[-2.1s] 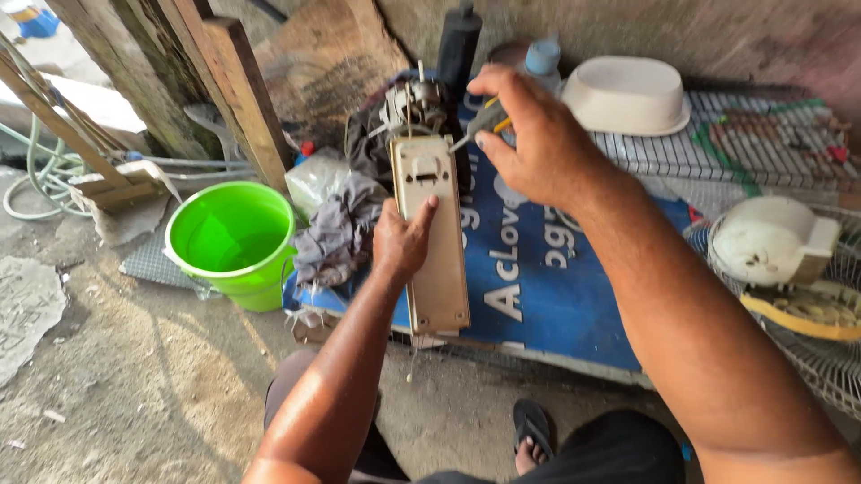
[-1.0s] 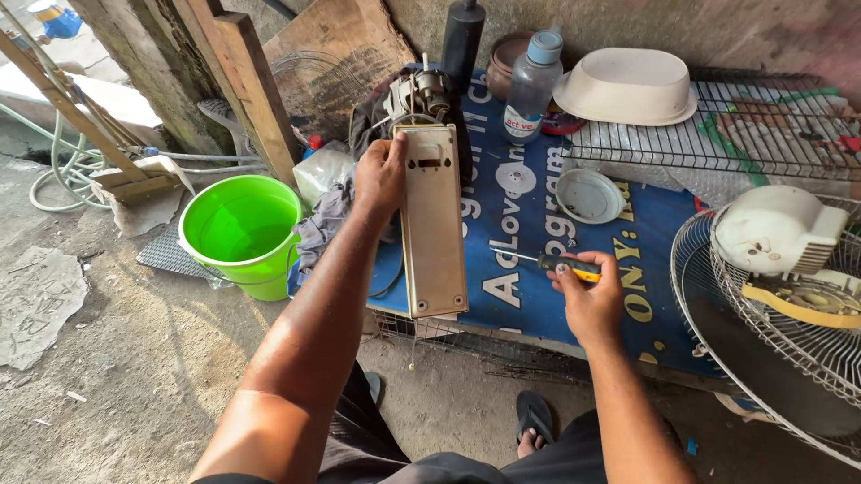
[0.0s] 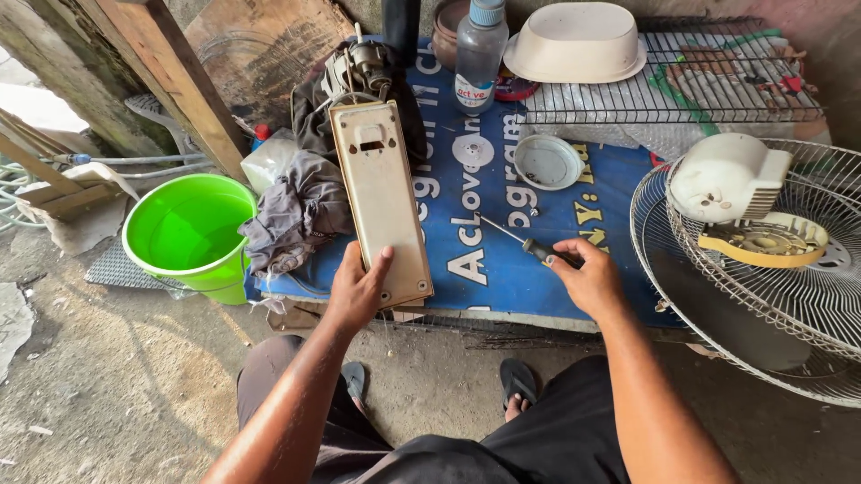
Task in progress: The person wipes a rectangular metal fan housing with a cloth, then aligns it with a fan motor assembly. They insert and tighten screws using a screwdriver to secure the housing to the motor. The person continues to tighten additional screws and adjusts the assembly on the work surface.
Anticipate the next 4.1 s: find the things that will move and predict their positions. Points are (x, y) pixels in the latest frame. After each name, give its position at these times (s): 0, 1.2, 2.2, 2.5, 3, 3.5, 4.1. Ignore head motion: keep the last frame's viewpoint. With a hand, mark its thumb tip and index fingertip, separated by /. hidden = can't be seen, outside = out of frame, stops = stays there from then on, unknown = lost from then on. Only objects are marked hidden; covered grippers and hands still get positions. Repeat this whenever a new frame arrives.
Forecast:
left hand: (389, 248)/(380, 247) (402, 234)/(392, 237) (418, 259)/(377, 224) (420, 268)/(373, 223) (418, 270)/(371, 228) (419, 274)/(372, 227) (409, 292)/(360, 222)
right hand: (549, 259)/(556, 248) (528, 207)/(529, 201) (428, 268)/(433, 254) (428, 268)/(435, 253) (425, 270)/(433, 257) (425, 269)/(435, 258) (442, 265)/(443, 254)

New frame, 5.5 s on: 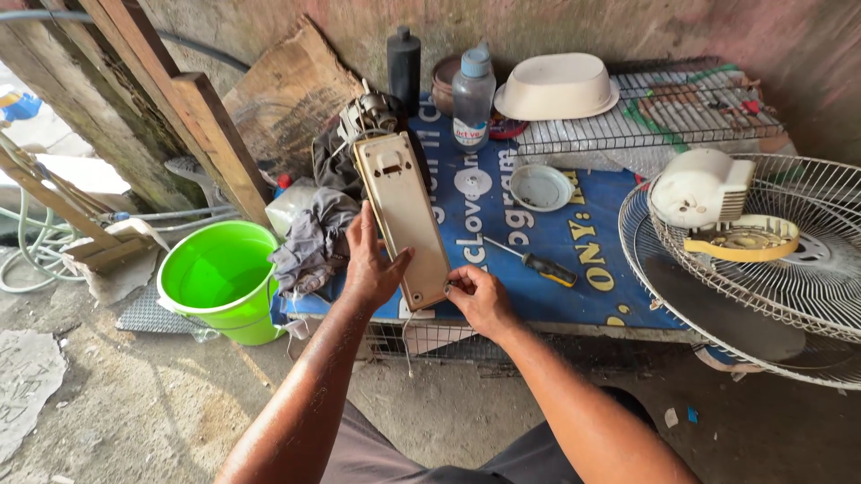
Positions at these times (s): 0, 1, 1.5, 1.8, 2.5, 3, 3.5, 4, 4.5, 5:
small dark screw: (451, 282) hidden hidden hidden (433, 249) (452, 280) stops
left hand: (410, 249)/(360, 192) (401, 195)/(369, 143) (404, 201)/(373, 149) (408, 195)/(374, 145) (430, 277)/(379, 228) (443, 292)/(379, 232) (438, 290)/(379, 229) (433, 297)/(404, 239) (445, 287)/(447, 279) (443, 281)/(445, 274)
right hand: (448, 289)/(449, 281) (388, 176)/(392, 166) (387, 178)/(388, 163) (392, 179)/(394, 167) (431, 251)/(432, 242) (453, 285)/(456, 272) (449, 285)/(450, 276) stops

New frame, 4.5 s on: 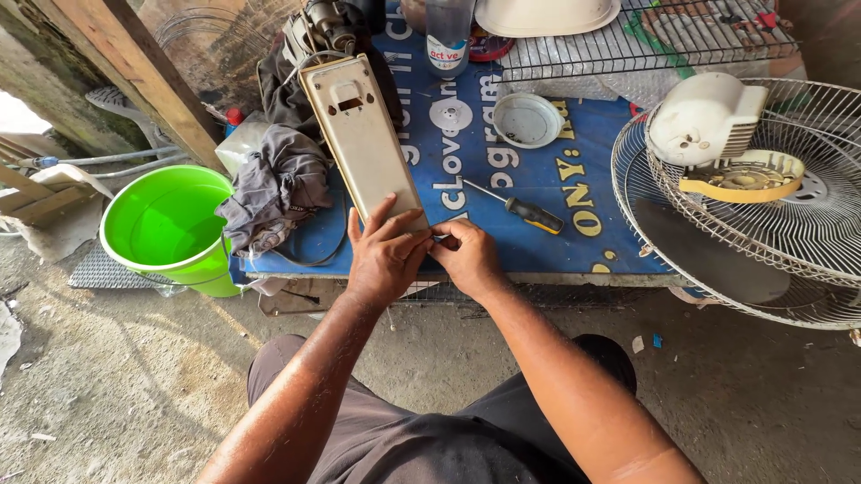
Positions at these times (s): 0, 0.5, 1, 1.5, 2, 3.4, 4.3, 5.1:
black and yellow screwdriver: (515, 207) (515, 207) (511, 203) (508, 230) (490, 240) (464, 239) (464, 230) (451, 238)
right hand: (427, 244)/(431, 230) (428, 244)/(430, 234) (525, 221)/(534, 193) (534, 242)/(542, 214) (513, 254)/(517, 222) (494, 262)/(475, 239) (460, 238)/(468, 200) (459, 258)/(446, 217)

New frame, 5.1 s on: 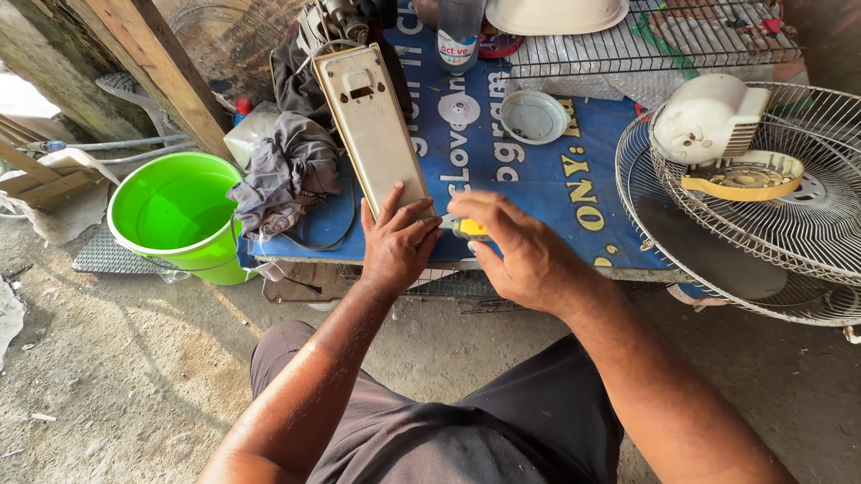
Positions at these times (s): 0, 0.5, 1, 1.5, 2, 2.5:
left hand: (437, 234)/(437, 223) (435, 232)/(437, 219) (416, 241)/(375, 181) (417, 239)/(377, 178) (442, 233)/(405, 197) (438, 234)/(403, 199)
right hand: (472, 248)/(461, 206) (474, 240)/(471, 197) (476, 238)/(481, 202) (468, 234)/(477, 203) (472, 248)/(474, 214) (469, 242)/(481, 209)

